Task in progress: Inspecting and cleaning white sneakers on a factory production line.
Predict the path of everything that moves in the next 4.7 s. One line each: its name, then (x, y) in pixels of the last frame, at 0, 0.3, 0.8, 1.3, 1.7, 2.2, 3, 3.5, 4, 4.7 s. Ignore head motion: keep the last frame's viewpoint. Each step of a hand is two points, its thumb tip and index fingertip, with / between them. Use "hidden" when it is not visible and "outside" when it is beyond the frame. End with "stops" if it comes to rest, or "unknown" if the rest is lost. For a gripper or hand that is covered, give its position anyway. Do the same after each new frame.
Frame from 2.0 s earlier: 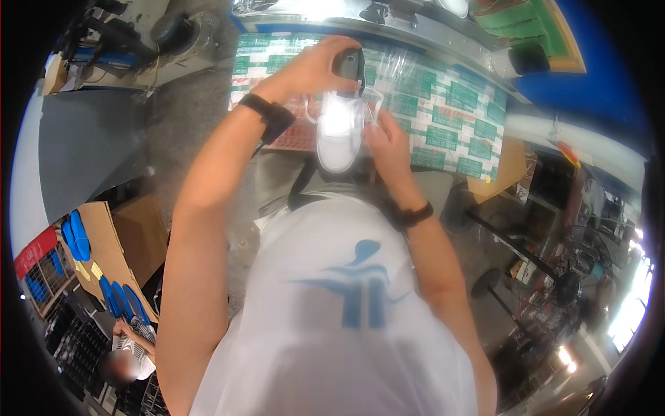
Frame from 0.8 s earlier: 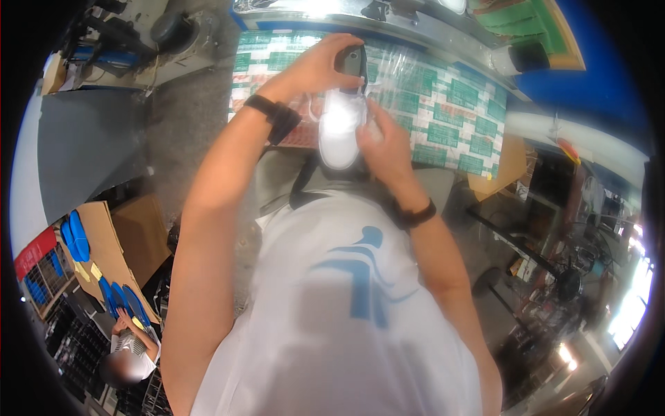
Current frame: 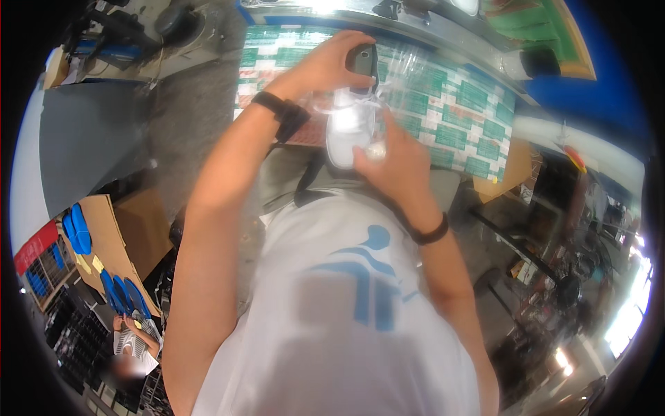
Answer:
white sneaker with green last: (352, 112) (346, 107) (347, 112) (351, 112) (357, 115) (356, 108) (339, 75) outside outside outside
small white wad: (376, 152) (348, 147) (364, 159) (369, 164) (370, 153) hidden hidden (407, 125) stops
left hand: (368, 81)/(371, 40) (368, 81)/(372, 41) (370, 80)/(374, 41) (366, 81)/(373, 40) (367, 83)/(371, 44) (302, 74)/(289, 59) (337, 83)/(307, 65) outside outside outside
right hand: (354, 153)/(386, 107) (331, 149)/(348, 100) (345, 164)/(360, 118) (351, 170)/(365, 123) (352, 158)/(373, 117) (354, 128)/(365, 116) (401, 120)/(414, 107) (398, 128)/(409, 115) stops

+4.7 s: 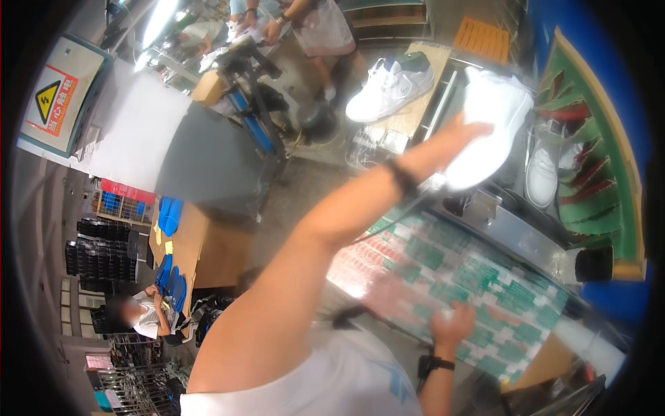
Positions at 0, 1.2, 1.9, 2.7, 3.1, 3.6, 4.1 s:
white sneaker with green last: (488, 127) (400, 281) (403, 280) (407, 281) (405, 285) stops
small white wad: (447, 314) (389, 313) (392, 314) hidden hidden (405, 316) hidden
left hand: (491, 127)/(494, 120) (412, 263)/(432, 234) (414, 259)/(435, 232) (412, 255)/(435, 229) (418, 266)/(436, 228) (428, 268)/(442, 227) (430, 266)/(443, 226)
right hand: (441, 310)/(454, 303) (380, 306)/(402, 273) (378, 312)/(404, 282) (340, 304)/(356, 286) (402, 308)/(430, 286) (394, 314)/(437, 289) (415, 319)/(430, 300)

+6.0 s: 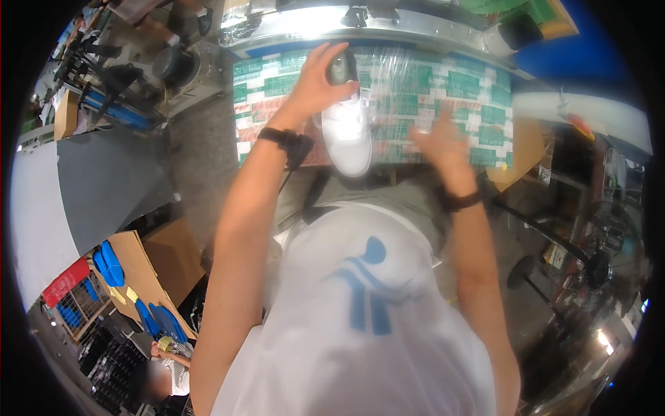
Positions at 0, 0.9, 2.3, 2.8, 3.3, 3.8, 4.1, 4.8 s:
white sneaker with green last: (346, 119) (349, 119) (345, 119) (345, 122) (345, 119) (344, 118) (317, 114) outside
small white wad: hidden (394, 138) (361, 155) (374, 183) (349, 167) (373, 172) (381, 156) (395, 129)
left hand: (355, 86)/(348, 47) (361, 85)/(353, 44) (363, 86)/(352, 44) (361, 85)/(352, 43) (360, 85)/(352, 44) (352, 85)/(346, 42) (294, 101)/(278, 89) outside
right hand: (410, 134)/(442, 119) (383, 139)/(388, 114) (344, 158)/(356, 113) (354, 184)/(362, 141) (335, 177)/(343, 130) (358, 175)/(364, 147) (338, 145)/(343, 132) (381, 131)/(394, 115)

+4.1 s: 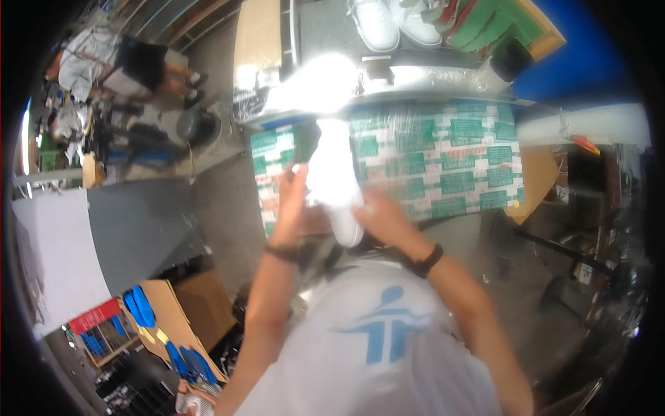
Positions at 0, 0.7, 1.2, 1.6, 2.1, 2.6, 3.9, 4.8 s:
white sneaker with green last: (332, 179) (261, 39) (249, 30) (249, 30) (249, 30) (249, 30) hidden hidden
white sneaker with green last: (375, 23) (375, 23) (361, 20) (313, 57) (353, 180) (367, 176) (359, 183) (361, 183)
small white wad: (394, 217) (407, 185) (384, 183) (390, 173) (391, 192) (392, 216) (394, 210) (390, 201)
left hand: (309, 170)/(294, 156) (251, 41)/(236, 24) (362, 7)/(348, 16) (295, 66)/(282, 59) (329, 165)/(306, 149) (258, 104)/(254, 99) (361, 141)/(336, 109) (357, 134)/(333, 111)
right hand: (353, 210)/(357, 195) (395, 188)/(405, 171) (374, 188)/(390, 176) (381, 177)/(397, 169) (374, 185)/(380, 172) (376, 230)/(388, 183) (376, 226)/(374, 192) (378, 208)/(384, 169)

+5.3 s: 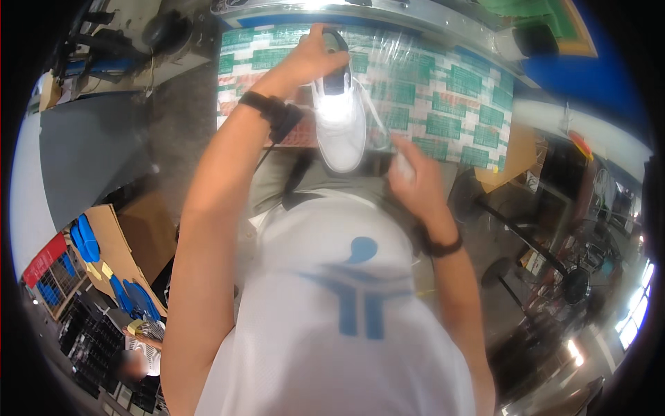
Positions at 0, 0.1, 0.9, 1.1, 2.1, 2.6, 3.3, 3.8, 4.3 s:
white sneaker with green last: (339, 108) (342, 108) (342, 109) (341, 107) (337, 109) (337, 109) (339, 106) (315, 102) outside
small white wad: (404, 167) (385, 139) (368, 175) (363, 137) (380, 179) (350, 177) (353, 157) (373, 134) (389, 115)
left hand: (345, 59)/(328, 32) (351, 58)/(329, 30) (351, 58)/(333, 32) (349, 57)/(337, 37) (353, 60)/(335, 31) (352, 58)/(334, 28) (359, 56)/(343, 28) (280, 79)/(286, 72) outside
right hand: (386, 172)/(393, 140) (379, 141)/(378, 115) (350, 177)/(365, 127) (349, 147)/(368, 108) (360, 190)/(362, 143) (330, 182)/(338, 133) (342, 162)/(356, 146) (336, 129)/(344, 121) (377, 117)/(395, 98)

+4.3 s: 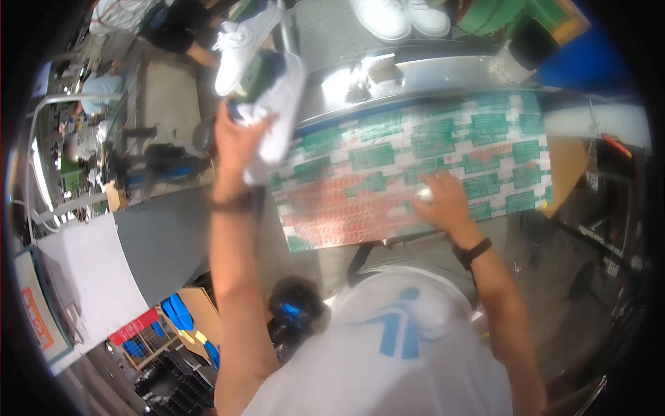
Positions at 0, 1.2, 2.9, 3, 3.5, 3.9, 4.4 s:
white sneaker with green last: (379, 17) (335, 121) (379, 211) stops
small white wad: (424, 193) (426, 189) (402, 238) (410, 238) (437, 288) (410, 236) (390, 247)
left hand: (275, 116)/(247, 98) (345, 148)/(309, 113) (386, 181)/(378, 142) stops
right hand: (414, 199)/(424, 176) (415, 193)/(428, 178) (391, 241)/(393, 195) (394, 240)/(397, 196) (423, 286)/(427, 242) (398, 243)/(404, 199) (382, 250)/(381, 209)

